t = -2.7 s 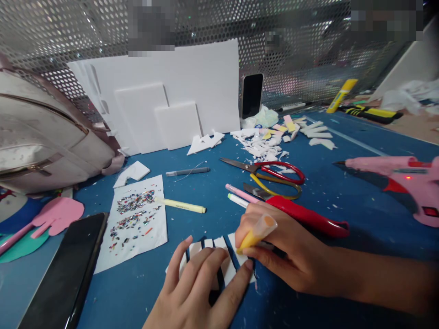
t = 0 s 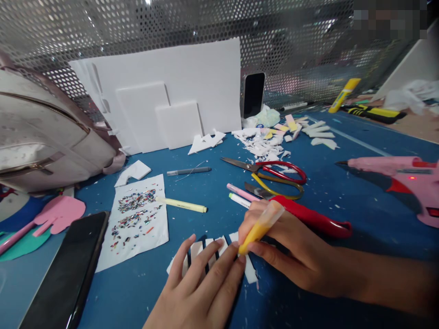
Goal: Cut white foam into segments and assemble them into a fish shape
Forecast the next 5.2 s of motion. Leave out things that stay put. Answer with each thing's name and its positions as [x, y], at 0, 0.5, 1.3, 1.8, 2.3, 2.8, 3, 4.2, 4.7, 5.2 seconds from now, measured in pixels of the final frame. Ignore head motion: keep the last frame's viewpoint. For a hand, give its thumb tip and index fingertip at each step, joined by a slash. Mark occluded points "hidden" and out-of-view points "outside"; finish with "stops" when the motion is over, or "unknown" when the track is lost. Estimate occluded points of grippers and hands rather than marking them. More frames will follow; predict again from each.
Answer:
yellow marker with translucent cap: [261, 228] [268, 224] [272, 220] [272, 220] [272, 220] [272, 220] [271, 221] [270, 220] [268, 220] [261, 223]
left hand: [231, 299]/[244, 261] [228, 294]/[246, 266] [236, 299]/[251, 268] [231, 293]/[249, 265] [232, 292]/[249, 263] [231, 290]/[249, 259] [234, 293]/[249, 260] [240, 302]/[250, 278] [236, 304]/[249, 276] [234, 311]/[250, 281]
right hand: [252, 242]/[244, 247] [257, 241]/[249, 244] [260, 238]/[252, 243] [261, 239]/[249, 244] [260, 240]/[252, 243] [259, 239]/[252, 244] [260, 240]/[251, 244] [260, 238]/[250, 242] [258, 238]/[250, 242] [253, 237]/[248, 243]

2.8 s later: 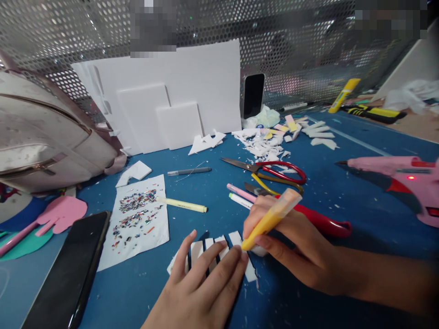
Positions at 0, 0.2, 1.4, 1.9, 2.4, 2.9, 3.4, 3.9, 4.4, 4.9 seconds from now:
yellow marker with translucent cap: [271, 219] [270, 220] [268, 219] [267, 219] [260, 222] [262, 222] [264, 220] [259, 226] [267, 238] [267, 235]
left hand: [230, 288]/[248, 258] [233, 292]/[248, 259] [240, 300]/[249, 276] [235, 302]/[248, 274] [233, 309]/[249, 280] [233, 302]/[250, 276] [231, 300]/[248, 272] stops
right hand: [258, 238]/[251, 242] [259, 239]/[250, 243] [259, 237]/[250, 241] [257, 236]/[249, 241] [252, 236]/[247, 242] [255, 238]/[251, 245] [255, 237]/[249, 241] [251, 245]/[249, 248] [250, 249]/[249, 252] [253, 251]/[255, 255]

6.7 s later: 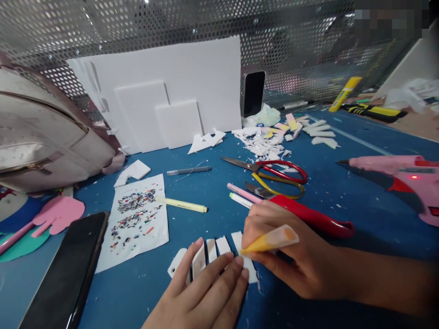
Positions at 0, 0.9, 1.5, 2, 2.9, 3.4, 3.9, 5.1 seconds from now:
yellow marker with translucent cap: [268, 241] [274, 214] [266, 217] [274, 213] [277, 227] [289, 237] [293, 253] [275, 236]
segmented white foam fish: [222, 247] [222, 247] [222, 247] [222, 247] [228, 264] [225, 263] [215, 251] [211, 246]
left hand: [230, 304]/[249, 275] [236, 318]/[253, 284] [232, 306]/[257, 289] [236, 313]/[258, 292] [215, 306]/[212, 240] [195, 279]/[215, 231] [184, 246]/[221, 228] outside
right hand: [253, 252]/[252, 258] [254, 218]/[241, 215] [251, 218]/[243, 221] [256, 218]/[247, 222] [256, 231]/[246, 229] [271, 244]/[252, 235] [273, 262]/[257, 258] [264, 255]/[272, 274]

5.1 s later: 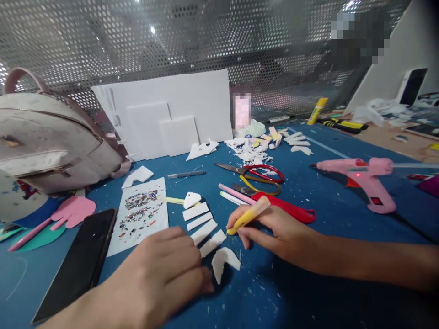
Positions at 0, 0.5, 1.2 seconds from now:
yellow marker with translucent cap: [248, 216] [238, 211] [242, 221]
right hand: [240, 229]/[246, 244] [230, 225]/[232, 230] [230, 232]/[230, 237]

